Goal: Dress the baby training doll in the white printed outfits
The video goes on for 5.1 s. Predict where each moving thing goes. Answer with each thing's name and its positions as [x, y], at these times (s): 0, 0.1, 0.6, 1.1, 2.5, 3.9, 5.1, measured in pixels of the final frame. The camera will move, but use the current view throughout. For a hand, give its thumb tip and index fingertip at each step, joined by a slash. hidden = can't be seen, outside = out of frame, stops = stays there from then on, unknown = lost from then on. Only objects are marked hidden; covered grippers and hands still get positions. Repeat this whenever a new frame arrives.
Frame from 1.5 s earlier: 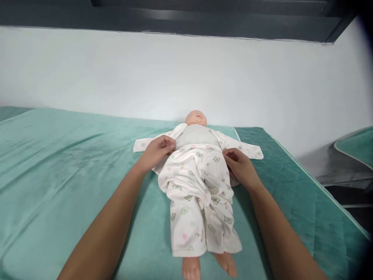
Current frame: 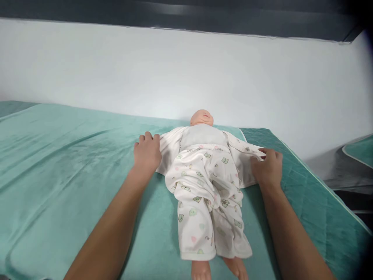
left hand: [157, 148]/[160, 141] [168, 146]/[170, 141] [190, 151]/[188, 150] [189, 152]/[187, 152] [184, 155]/[183, 154] [182, 162]/[181, 152] [192, 158]/[194, 147]
right hand: [256, 156]/[259, 149] [252, 154]/[253, 148] [229, 154]/[227, 150] [230, 153]/[227, 156] [224, 165]/[223, 163] [224, 165]/[219, 160] [224, 158]/[219, 153]

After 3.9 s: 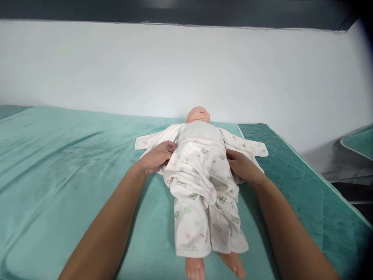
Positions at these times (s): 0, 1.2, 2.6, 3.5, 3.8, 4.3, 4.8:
left hand: [177, 160]/[177, 150] [187, 155]/[189, 144] [188, 150]/[189, 144] [180, 139]/[180, 138] [181, 140]/[182, 139] [181, 141]/[184, 139] [181, 139]/[188, 137]
right hand: [220, 162]/[215, 157] [220, 154]/[215, 150] [222, 152]/[219, 146] [224, 151]/[224, 151] [223, 151]/[221, 149] [222, 151]/[223, 150] [227, 145]/[225, 145]

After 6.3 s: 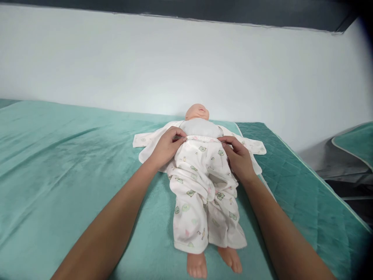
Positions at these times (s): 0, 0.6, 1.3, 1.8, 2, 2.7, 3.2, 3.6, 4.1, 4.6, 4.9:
white printed baby pants: [205, 188] [201, 184] [203, 183] [203, 180] [203, 179] [201, 179] [201, 178] stops
left hand: [185, 138]/[187, 138] [185, 125]/[185, 128] [188, 126]/[189, 128] [186, 121]/[184, 125] [184, 120]/[182, 123] [185, 125]/[188, 125] [177, 139]/[183, 133] [176, 139]/[180, 138] [177, 153]/[181, 149] [181, 152]/[184, 148] [185, 146]/[187, 142]
right hand: [223, 144]/[218, 140] [203, 138]/[207, 139] [206, 129]/[211, 131] [205, 124]/[210, 127] [204, 121]/[210, 124] [213, 124]/[209, 124] [223, 139]/[221, 142] [221, 143]/[218, 146] [220, 153]/[213, 145] [218, 151]/[213, 142] [218, 148]/[213, 144]

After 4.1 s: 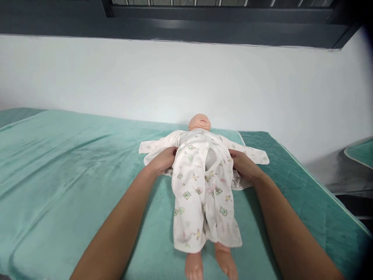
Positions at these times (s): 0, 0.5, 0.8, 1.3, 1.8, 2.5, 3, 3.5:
left hand: [180, 161]/[184, 157] [184, 160]/[187, 157] [188, 154]/[190, 151] [188, 156]/[189, 155] [188, 154]/[189, 156] [189, 153]/[191, 152] [189, 151]/[191, 149] [189, 146]/[192, 147]

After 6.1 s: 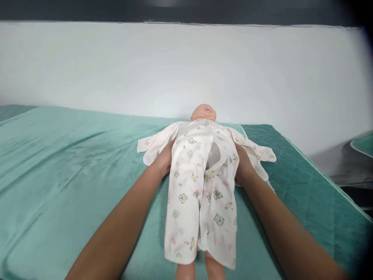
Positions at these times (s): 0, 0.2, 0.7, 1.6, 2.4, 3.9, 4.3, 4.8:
white printed baby pants: [203, 187] [203, 185] [204, 183] [203, 189] [207, 202] [206, 198] [207, 201] [208, 204]
baby training doll: [204, 148] [203, 148] [203, 150] [204, 156] stops
left hand: [185, 140]/[190, 141] [186, 140]/[191, 140] [184, 148]/[187, 142] [168, 240]/[177, 226] outside [172, 279]/[179, 255] outside/[170, 258] [162, 188]/[172, 176]
right hand: [221, 147]/[217, 139] [221, 147]/[217, 139] [226, 139]/[218, 133] [234, 265]/[235, 238] outside/[239, 272] outside outside/[213, 277] outside

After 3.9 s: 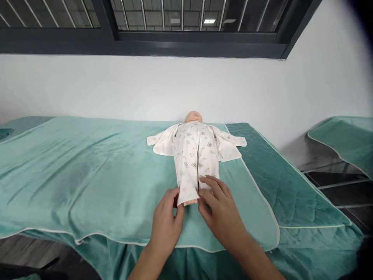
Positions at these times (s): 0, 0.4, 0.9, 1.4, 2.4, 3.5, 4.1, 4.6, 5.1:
white printed baby pants: [196, 159] [197, 162] [197, 162] [197, 165] [199, 164] [198, 168] stops
left hand: [180, 202]/[183, 191] [175, 205]/[178, 193] [169, 164]/[175, 156] [178, 151]/[181, 151] [186, 155]/[187, 147] [182, 163]/[183, 164] [181, 164]/[183, 167] [179, 164]/[176, 169] [160, 152]/[161, 148]
right hand: [204, 199]/[199, 198] [206, 206]/[202, 194] [215, 211]/[209, 212] [217, 153]/[214, 154] [210, 162]/[205, 160] [211, 164]/[205, 162] [216, 165]/[216, 172] [219, 162]/[217, 167] [228, 158]/[225, 152]

